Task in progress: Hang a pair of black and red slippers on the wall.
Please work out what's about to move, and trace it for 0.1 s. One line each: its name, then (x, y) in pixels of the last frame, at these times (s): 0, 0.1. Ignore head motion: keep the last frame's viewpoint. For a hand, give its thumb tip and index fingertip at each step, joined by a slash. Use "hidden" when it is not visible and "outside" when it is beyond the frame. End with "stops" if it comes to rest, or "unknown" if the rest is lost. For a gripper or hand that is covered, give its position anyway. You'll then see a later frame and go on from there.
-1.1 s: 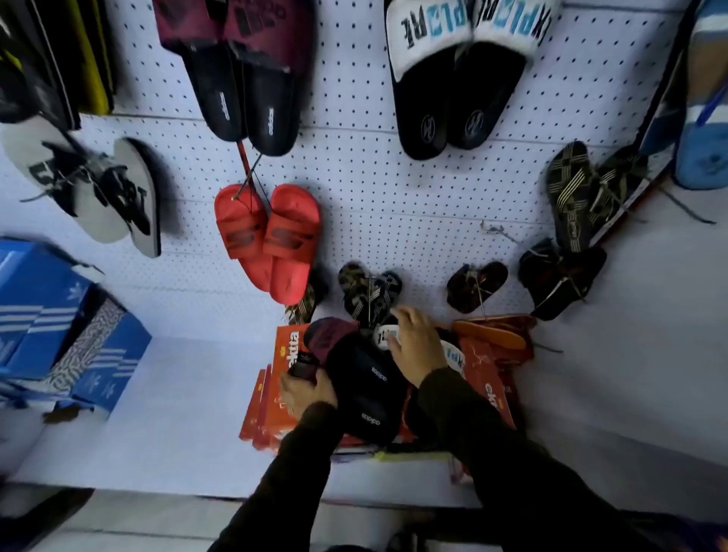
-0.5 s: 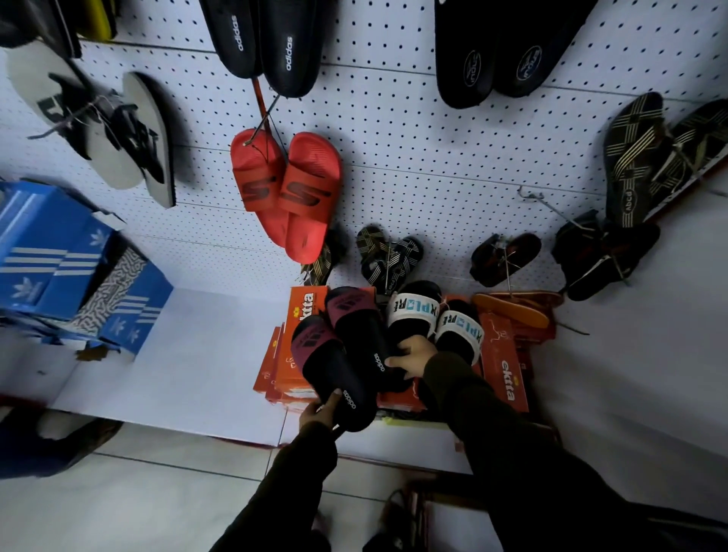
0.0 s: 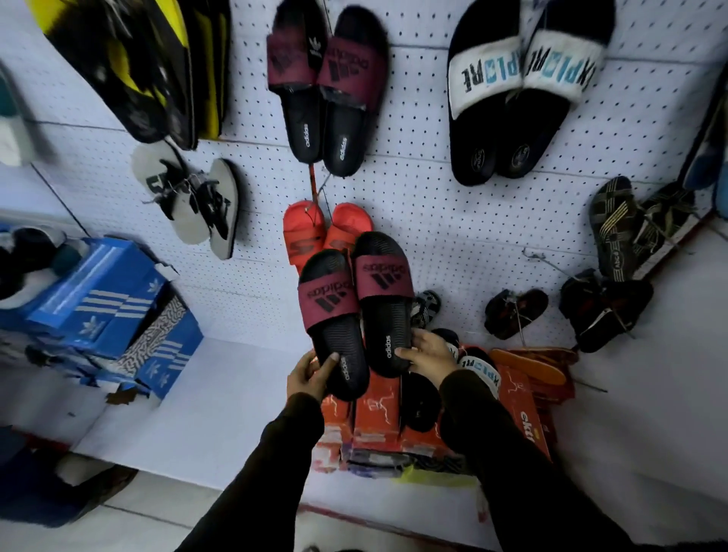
pair of black and maroon Adidas slippers: (357, 313) (355, 289)
left hand: (336, 357)/(329, 351) (329, 334)/(322, 327)
right hand: (397, 354)/(403, 335) (394, 333)/(401, 312)

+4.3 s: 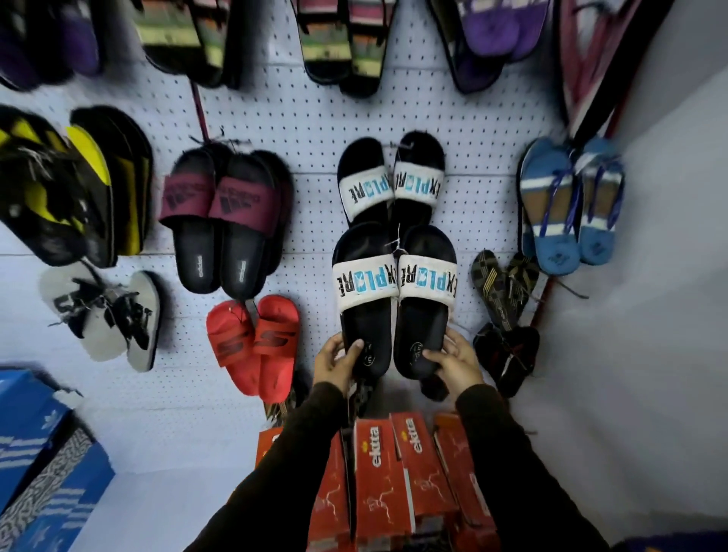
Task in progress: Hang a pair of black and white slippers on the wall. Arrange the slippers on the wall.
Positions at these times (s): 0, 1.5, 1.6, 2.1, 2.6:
pair of black and white Explore slippers: (395, 299) (402, 200) (399, 199) (394, 203) (382, 203)
left hand: (359, 349)/(356, 342) (403, 224)/(385, 189) (398, 221)/(381, 188) (327, 227)/(315, 193) (203, 232)/(180, 199)
right hand: (422, 359)/(434, 329) (423, 230)/(428, 190) (421, 229)/(425, 188) (383, 227)/(389, 189) (238, 242)/(238, 203)

